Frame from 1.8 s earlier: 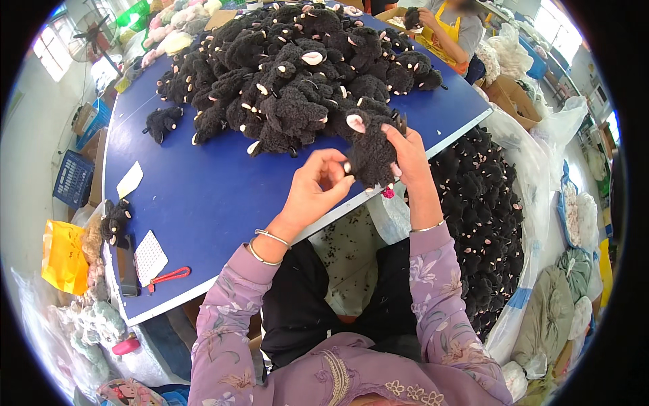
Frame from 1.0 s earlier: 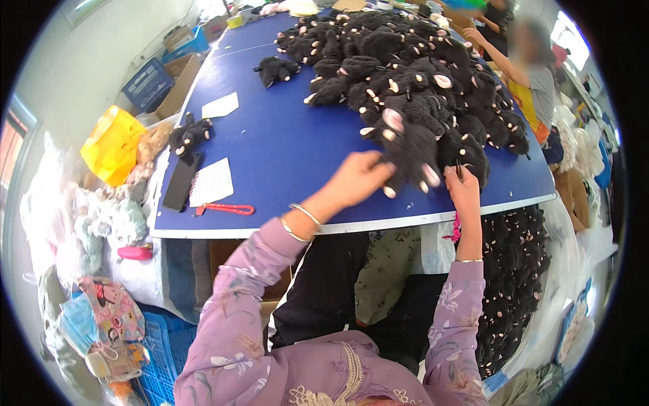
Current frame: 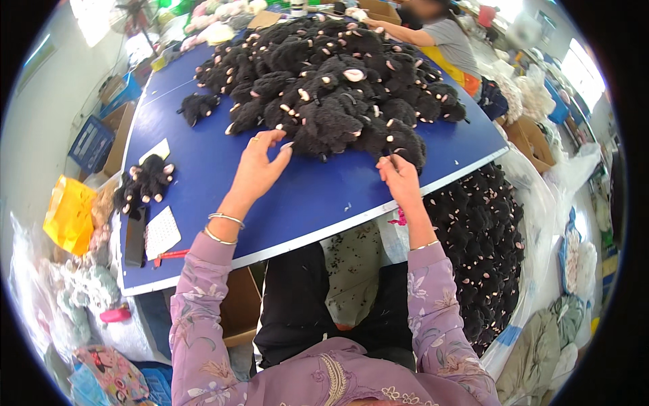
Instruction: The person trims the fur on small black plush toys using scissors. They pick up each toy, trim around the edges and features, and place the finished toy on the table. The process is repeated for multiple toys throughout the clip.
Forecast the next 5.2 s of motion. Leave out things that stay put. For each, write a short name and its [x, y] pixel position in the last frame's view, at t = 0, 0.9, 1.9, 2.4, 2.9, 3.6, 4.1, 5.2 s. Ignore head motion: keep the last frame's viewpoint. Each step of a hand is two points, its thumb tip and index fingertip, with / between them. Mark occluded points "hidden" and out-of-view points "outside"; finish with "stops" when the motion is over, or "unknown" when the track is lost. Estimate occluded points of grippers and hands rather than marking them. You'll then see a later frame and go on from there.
thread snips with pink cord: [394, 164] [383, 165] [392, 166] [417, 164] [379, 179] [401, 161] stops
black plush toy: [310, 142] [335, 172] [356, 176] [384, 164] [349, 181] [363, 188] [378, 198] [359, 178]
left hand: [287, 152]/[281, 135] [328, 158]/[334, 155] [346, 181]/[348, 174] [344, 163]/[345, 162] [353, 190]/[354, 177] [352, 203]/[360, 191] [366, 220]/[376, 220] [364, 212]/[350, 225]
right hand: [383, 160]/[380, 171] [374, 159]/[366, 164] [368, 170]/[367, 164] [393, 159]/[392, 150] [364, 176]/[355, 172] [382, 162]/[376, 168] [391, 156]/[393, 166] [385, 157]/[381, 159]

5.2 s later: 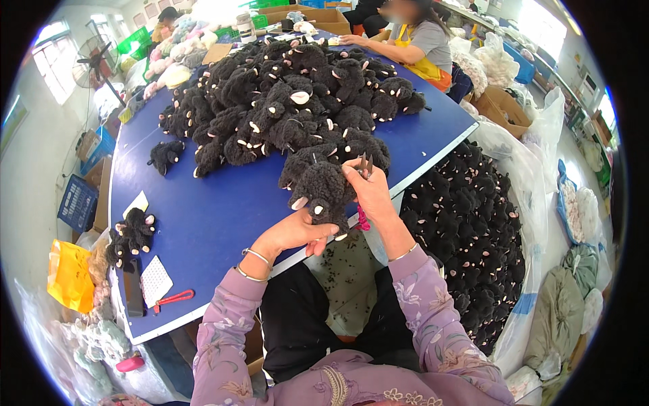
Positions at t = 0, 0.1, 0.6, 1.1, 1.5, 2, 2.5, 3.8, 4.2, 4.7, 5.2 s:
thread snips with pink cord: [365, 167] [365, 167] [368, 161] [347, 179] [355, 178] [360, 175] [357, 170] [341, 192] [350, 180] [373, 163] [396, 153]
black plush toy: [323, 195] [323, 196] [316, 187] [309, 169] [307, 172] [235, 189] [156, 231] stops
black plush toy: [307, 164] [307, 164] [307, 164] [307, 164] [307, 164] [307, 164] [307, 164] [306, 176] [317, 190] [336, 185] [355, 164]
left hand: [335, 227]/[326, 242] [338, 230]/[332, 239] [299, 179]/[304, 178] [283, 172]/[293, 169] [284, 171]/[290, 167] [214, 185]/[215, 177] [251, 187]/[249, 182] [304, 192]/[304, 181] [312, 203]/[316, 203] [325, 211]/[320, 224] [321, 242]/[330, 247]
right hand: [346, 169]/[343, 171] [345, 168]/[343, 171] [353, 158]/[342, 162] [327, 183]/[326, 177] [330, 185]/[333, 185] [342, 178]/[340, 183] [341, 171]/[345, 169] [322, 188]/[320, 189] [331, 188]/[330, 175] [352, 164]/[343, 160] [380, 148]/[368, 146]

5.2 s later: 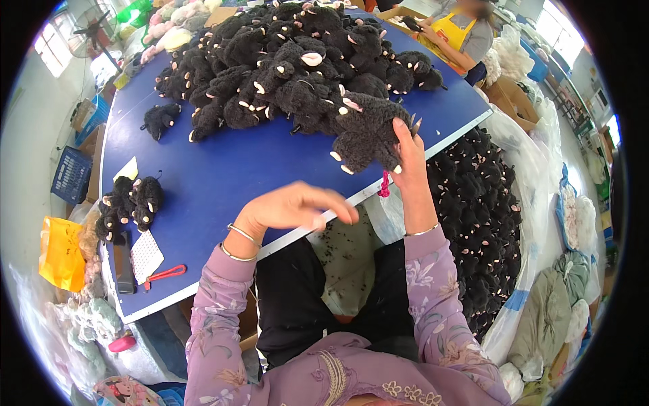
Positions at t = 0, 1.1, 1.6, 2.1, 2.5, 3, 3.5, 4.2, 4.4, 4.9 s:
thread snips with pink cord: [414, 128] [372, 143] [401, 125] [377, 135] [354, 159] [340, 165] [340, 166] [341, 172] [365, 148] [376, 143]
black plush toy: [369, 134] [340, 173] [320, 146] [305, 136] [303, 148] [292, 149] [307, 152] [314, 160] [321, 153] [308, 128]
left hand: [330, 218]/[338, 224] [332, 183]/[336, 181] [327, 168]/[327, 167] [320, 162]/[323, 155] [312, 151]/[314, 142] [286, 144]/[294, 136] [301, 142]/[307, 139] [308, 145]/[315, 148] [332, 168]/[333, 162] [314, 153]/[316, 151]
right hand: [397, 120]/[383, 117] [353, 141]/[360, 154] [394, 118]/[386, 137] [366, 133]/[356, 125] [330, 163]/[339, 161] [316, 172]/[312, 153] [323, 169]/[327, 155] [330, 176]/[336, 168] [345, 157]/[346, 153] [374, 131]/[353, 140]

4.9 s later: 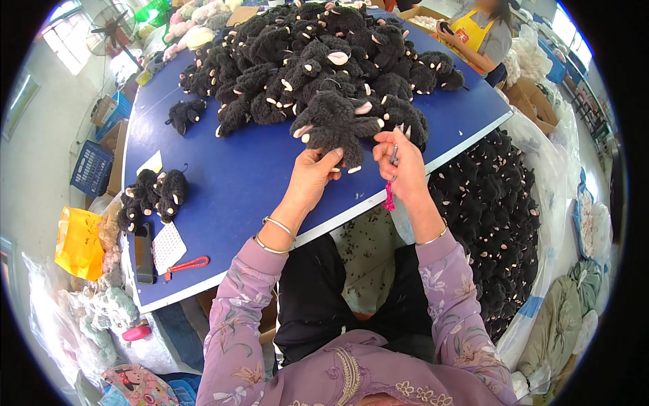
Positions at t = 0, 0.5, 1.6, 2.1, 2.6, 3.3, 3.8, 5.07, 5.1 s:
thread snips with pink cord: [400, 142] [390, 150] [427, 129] [397, 146] [396, 132] [406, 131] [388, 147] [390, 146] [407, 128]
black plush toy: [334, 126] [349, 138] hidden hidden hidden hidden hidden hidden hidden
black plush toy: [405, 119] [405, 119] [405, 119] [381, 191] [367, 164] [346, 138] [345, 129] [341, 142] [354, 134]
left hand: [340, 151]/[342, 149] [315, 132]/[335, 130] [315, 136]/[326, 141] [368, 201]/[371, 183] [364, 180]/[359, 187] [350, 157]/[363, 165] [337, 136]/[351, 139] [316, 134]/[330, 135] [312, 131]/[329, 134]
right hand: [398, 130]/[378, 139] [369, 154]/[365, 149] [414, 129]/[420, 120] [382, 158]/[372, 155] [378, 138]/[376, 142] [399, 124]/[385, 135] [367, 151]/[363, 142] [377, 143]/[377, 141] [384, 137]/[383, 136]

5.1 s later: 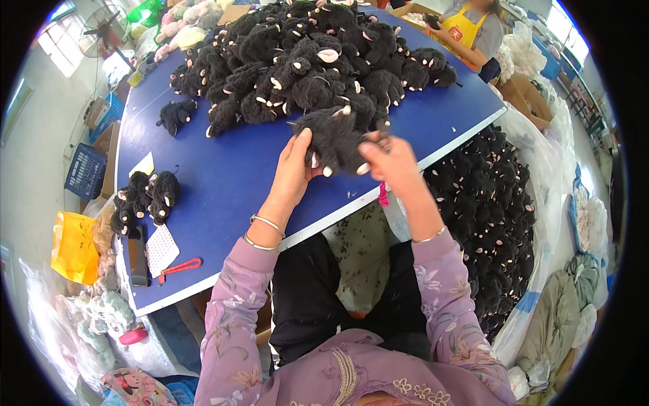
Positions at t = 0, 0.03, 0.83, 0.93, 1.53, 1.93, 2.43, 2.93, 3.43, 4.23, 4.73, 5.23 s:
thread snips with pink cord: [383, 143] [401, 125] [417, 116] [424, 118] [395, 124] [390, 137] [381, 149] [366, 153] [379, 148] [383, 143] [389, 144] [374, 149]
black plush toy: [334, 140] [347, 131] hidden hidden hidden hidden hidden hidden hidden hidden hidden hidden
black plush toy: hidden hidden [365, 129] [366, 144] [350, 147] [359, 141] [334, 175] [328, 161] [333, 158] [330, 145] [341, 157] [320, 137]
left hand: [308, 132]/[322, 133] [304, 129]/[321, 132] [324, 139]/[325, 135] [335, 144]/[330, 131] [334, 152]/[340, 142] [324, 142]/[318, 131] [336, 156]/[342, 151] [321, 151]/[326, 140] [294, 143]/[313, 124] [328, 144]/[334, 137] [341, 158]/[346, 146] [324, 143]/[323, 133]
right hand: [370, 140]/[370, 138] [377, 134]/[376, 133] [399, 116]/[391, 120] [407, 120]/[399, 119] [383, 127]/[378, 123] [367, 142]/[369, 138] [357, 154]/[353, 144] [347, 158]/[344, 154] [357, 148]/[359, 156] [362, 143]/[354, 141] [363, 148]/[361, 143] [357, 150]/[354, 153]

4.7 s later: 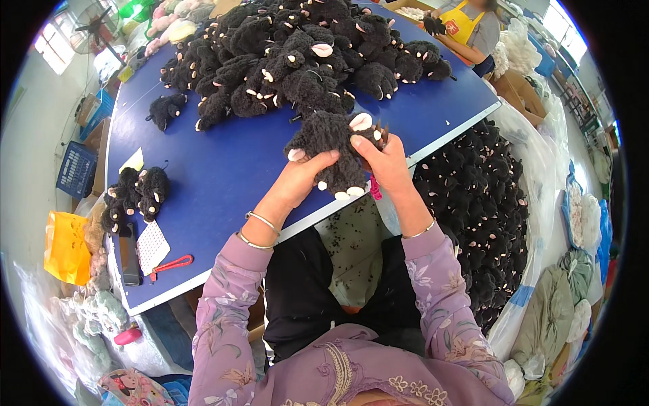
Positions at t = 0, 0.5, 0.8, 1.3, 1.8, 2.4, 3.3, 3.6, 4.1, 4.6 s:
thread snips with pink cord: [381, 137] [367, 141] [370, 139] [461, 128] [430, 120] [395, 114] [377, 128] [367, 138] [394, 119] [368, 143]
black plush toy: [333, 150] [312, 130] [319, 131] [427, 72] hidden hidden hidden hidden hidden hidden
black plush toy: [330, 107] [330, 107] [330, 107] [330, 107] [327, 108] [349, 118] [318, 138] [317, 131] [320, 134] [321, 128]
left hand: [332, 151]/[337, 139] [315, 136]/[315, 126] [319, 136]/[320, 128] [274, 121]/[301, 121] [290, 125]/[307, 126] [312, 132]/[310, 123] [299, 128]/[307, 122] [324, 137]/[326, 136] [322, 144]/[323, 138] [314, 128]/[325, 127]
right hand: [355, 141]/[353, 136] [349, 142]/[346, 146] [351, 142]/[351, 147] [468, 107]/[436, 91] [340, 130]/[335, 125] [377, 111]/[379, 107] [357, 131]/[356, 135] [348, 145]/[352, 154] [375, 113]/[370, 124] [350, 147]/[349, 143]

